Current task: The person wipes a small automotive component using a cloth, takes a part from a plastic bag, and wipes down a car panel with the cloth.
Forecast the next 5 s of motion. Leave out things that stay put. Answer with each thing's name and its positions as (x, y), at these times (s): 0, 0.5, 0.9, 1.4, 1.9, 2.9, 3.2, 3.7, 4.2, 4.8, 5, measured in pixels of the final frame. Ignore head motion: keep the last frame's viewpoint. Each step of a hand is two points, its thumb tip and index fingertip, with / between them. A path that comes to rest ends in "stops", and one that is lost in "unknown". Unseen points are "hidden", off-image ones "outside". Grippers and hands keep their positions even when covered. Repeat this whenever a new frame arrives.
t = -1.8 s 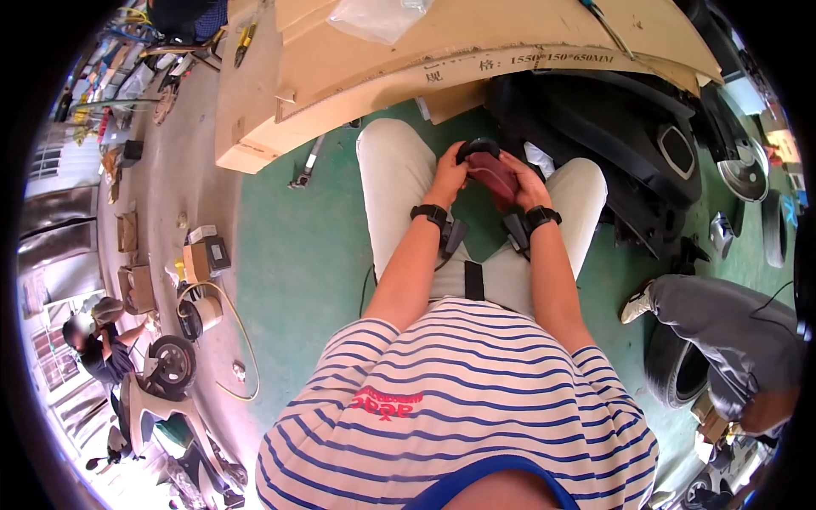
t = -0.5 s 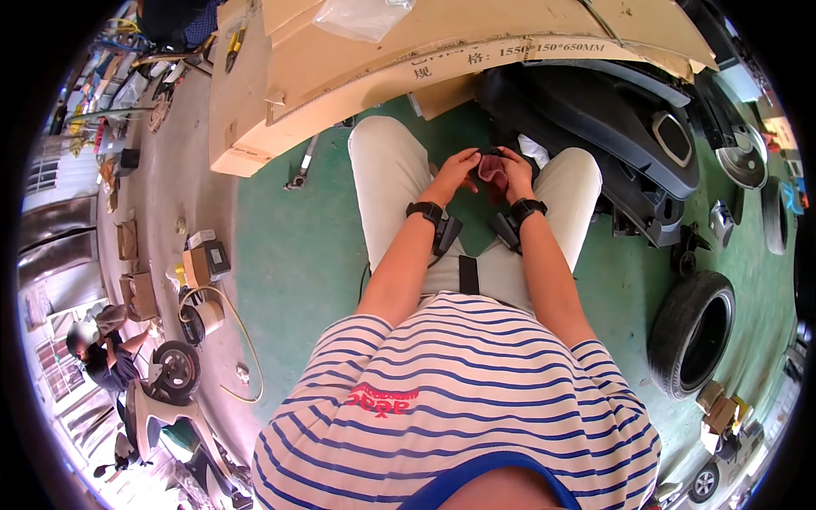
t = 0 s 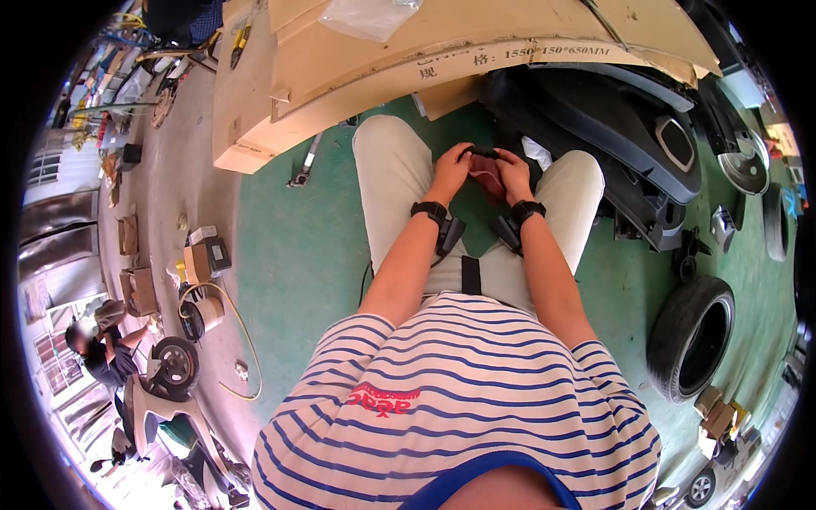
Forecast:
round black automotive component: (482, 152) (475, 152) (467, 159) (477, 164) (454, 154) (477, 154) (478, 157) (459, 162) (457, 158) stops
maroon cloth: (487, 175) (475, 175) (477, 182) (487, 188) (492, 168) (480, 186) (484, 184) (482, 172) (494, 163) (499, 155) (481, 149)
left hand: (470, 151)/(473, 144) (455, 150)/(455, 144) (457, 157)/(456, 150) (471, 165)/(468, 158) (461, 151)/(459, 149) (473, 148)/(462, 139) (469, 146)/(463, 148) (459, 141)/(468, 144) (447, 134)/(462, 145) (435, 132)/(466, 135) (434, 131)/(461, 136)
right hand: (495, 161)/(491, 151) (485, 159)/(482, 149) (473, 162)/(479, 160) (482, 169)/(492, 168) (517, 149)/(511, 154) (476, 163)/(471, 155) (474, 163)/(473, 160) (489, 145)/(476, 152) (515, 137)/(500, 138) (517, 137)/(508, 132) (477, 154)/(481, 136)

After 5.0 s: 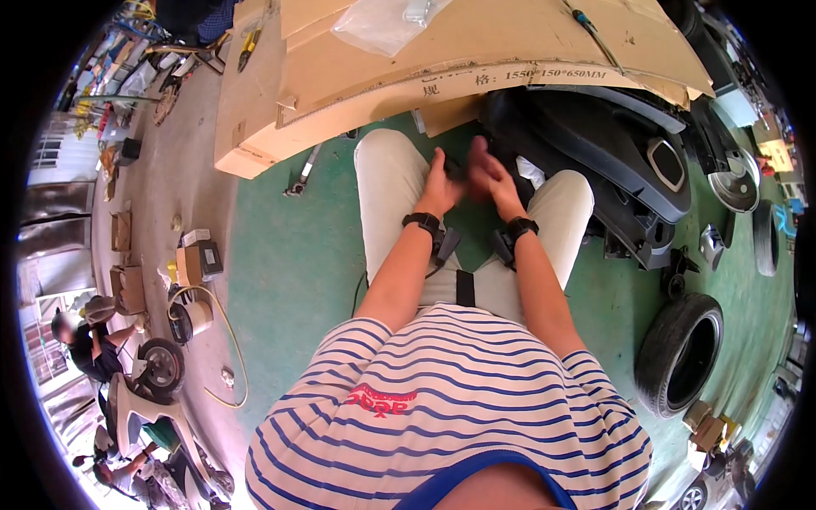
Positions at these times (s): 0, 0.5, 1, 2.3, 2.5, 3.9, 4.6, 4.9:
round black automotive component: (454, 170) (464, 179) (453, 175) (469, 182) (470, 184) (472, 180) (468, 173) (473, 170)
maroon cloth: (479, 167) (479, 191) (462, 175) (485, 209) (486, 211) (485, 203) (474, 208) (475, 202)
left hand: (435, 148)/(460, 153) (450, 153)/(471, 162) (432, 155)/(458, 164) (463, 159)/(458, 189) (465, 161)/(458, 188) (455, 165)/(465, 185) (454, 153)/(464, 171) (454, 152)/(466, 164)
right hand: (476, 171)/(480, 154) (472, 178)/(469, 174) (462, 189)/(464, 178) (480, 166)/(476, 170) (481, 168)/(477, 171) (488, 166)/(480, 177) (477, 185)/(466, 190) (479, 188)/(469, 185)

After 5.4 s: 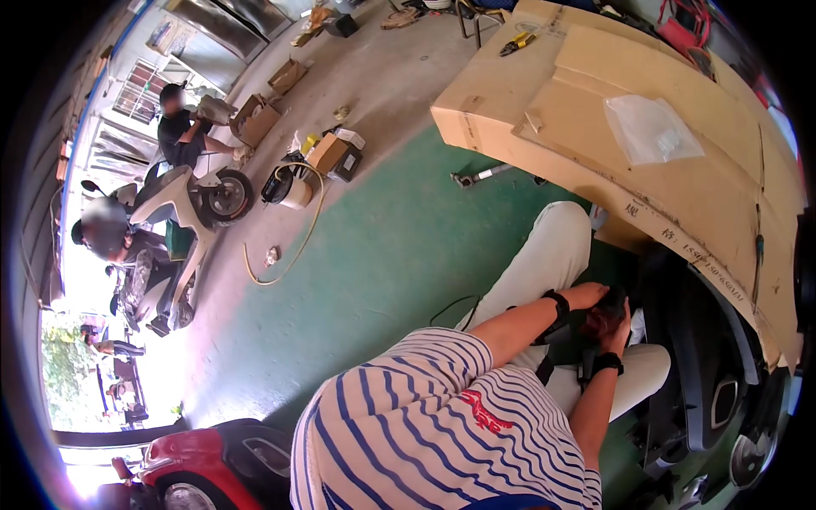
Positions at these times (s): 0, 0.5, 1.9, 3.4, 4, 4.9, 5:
maroon cloth: (599, 324) (602, 315) (602, 320) (617, 323) (617, 331) (598, 341) (597, 341)
left hand: (609, 288)/(600, 299) (617, 279)/(616, 296) (601, 272)/(601, 286) (615, 306)/(610, 307) (610, 269)/(615, 278) (596, 316)/(607, 297) (595, 322)/(607, 297)
right hand: (626, 300)/(610, 297) (623, 297)/(608, 295) (624, 300)/(627, 298) (625, 309)/(629, 304) (630, 313)/(630, 298) (607, 314)/(609, 313) (606, 315)/(608, 314)

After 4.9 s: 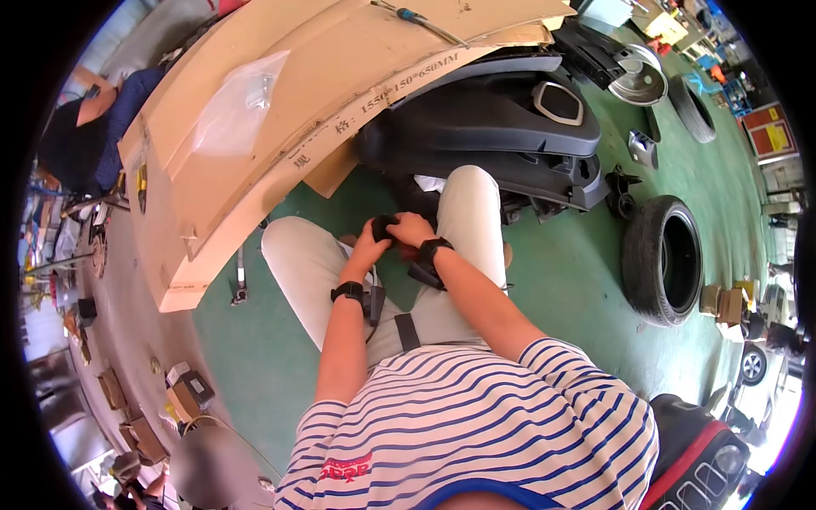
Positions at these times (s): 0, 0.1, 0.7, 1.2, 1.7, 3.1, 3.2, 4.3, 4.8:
round black automotive component: (383, 228) (384, 229) (379, 227) (384, 187) (297, 79) (244, 153) (243, 154) (229, 209) (229, 240)
maroon cloth: (407, 250) (407, 250) (397, 250) (396, 222) (335, 73) (349, 54) stops
clear plastic bag: (238, 106) (238, 106) (238, 106) (238, 106) (238, 106) (234, 112) (235, 122) (213, 163) (208, 167)
left hand: (385, 240)/(375, 217) (390, 242)/(374, 218) (384, 238)/(367, 224) (390, 232)/(384, 226) (393, 250)/(390, 239) (222, 116)/(223, 124) (221, 128)/(219, 139) (190, 211)/(185, 188) (198, 197)/(193, 184)
right hand: (387, 227)/(391, 222) (388, 229)/(391, 222) (373, 231)/(378, 233) (376, 197)/(387, 196) (320, 97)/(313, 96) (244, 129)/(240, 140) (237, 143)/(239, 147) (228, 204)/(230, 198) (220, 230)/(227, 226)

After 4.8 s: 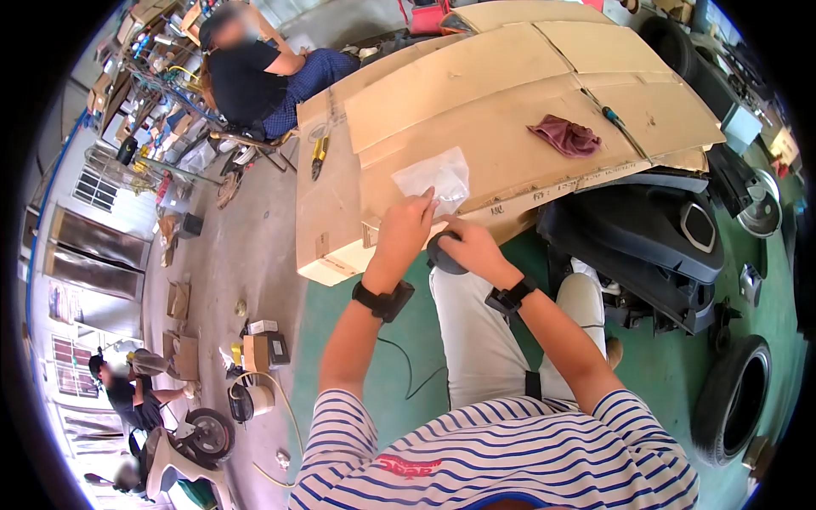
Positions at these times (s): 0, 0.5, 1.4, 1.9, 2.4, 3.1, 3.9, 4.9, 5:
round black automotive component: (445, 252) (444, 256) (443, 225) (443, 199) (433, 216) (440, 195) (447, 177) (250, 430) (236, 444)
maroon cloth: (566, 135) (566, 135) (566, 135) (566, 135) (566, 135) (566, 135) (558, 132) (440, 240) (355, 242)
clear plastic bag: (435, 180) (436, 183) (434, 180) (435, 186) (429, 195) (433, 196) (437, 163) (248, 439) (234, 454)
left hand: (437, 204)/(433, 190) (442, 209)/(439, 200) (419, 230)/(420, 205) (452, 225)/(446, 194) (452, 233)/(444, 199) (451, 242)/(433, 204) (465, 198)/(465, 169) (242, 442)/(243, 441) (227, 453)/(227, 451)
right hand: (444, 241)/(445, 240) (444, 232)/(441, 240) (440, 201)/(434, 207) (450, 186)/(443, 181) (440, 222)/(431, 211) (438, 216)/(434, 226) (566, 149)/(564, 132) (401, 226)/(403, 218) (331, 221)/(339, 216)

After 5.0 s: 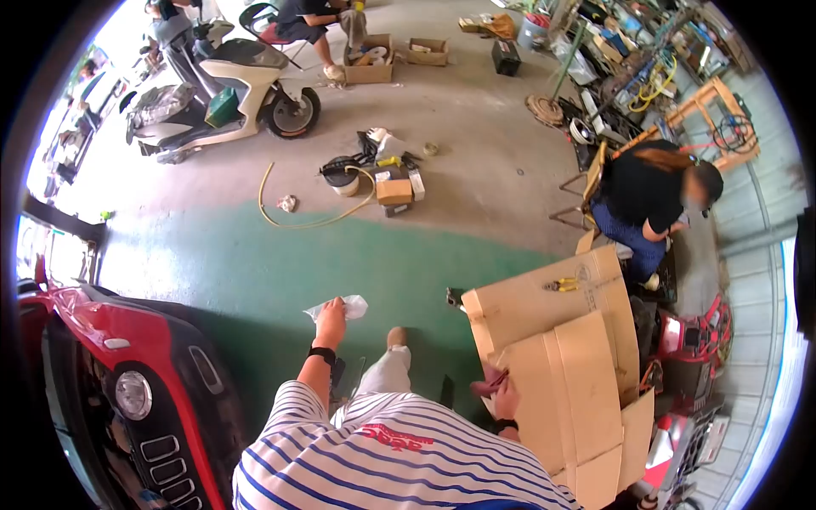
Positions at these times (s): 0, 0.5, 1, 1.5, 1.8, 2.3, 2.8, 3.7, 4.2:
round black automotive component: (349, 307) (331, 270) (360, 162) (358, 120) (368, 123) (358, 122) hidden hidden hidden
maroon cloth: (490, 381) (499, 253) (378, 164) (387, 125) (394, 133) (388, 118) (379, 98) (418, 415) (499, 479)
clear plastic bag: (342, 309) (333, 265) (360, 161) (359, 119) (370, 122) (359, 122) hidden hidden hidden
left hand: (343, 308)/(342, 305) (324, 266)/(318, 265) (356, 166)/(352, 169) (344, 125)/(345, 118) (310, 192)/(310, 195) (284, 197)/(286, 201) (370, 115)/(384, 102) (423, 423)/(454, 444) (521, 484)/(531, 500)
right hand: (502, 381)/(505, 377) (514, 232)/(514, 228) (367, 165)/(370, 157) (376, 119)/(382, 122) (388, 127)/(390, 131) (371, 139)/(373, 137) (384, 99)/(391, 99) (406, 403)/(417, 410) (471, 472)/(471, 473)

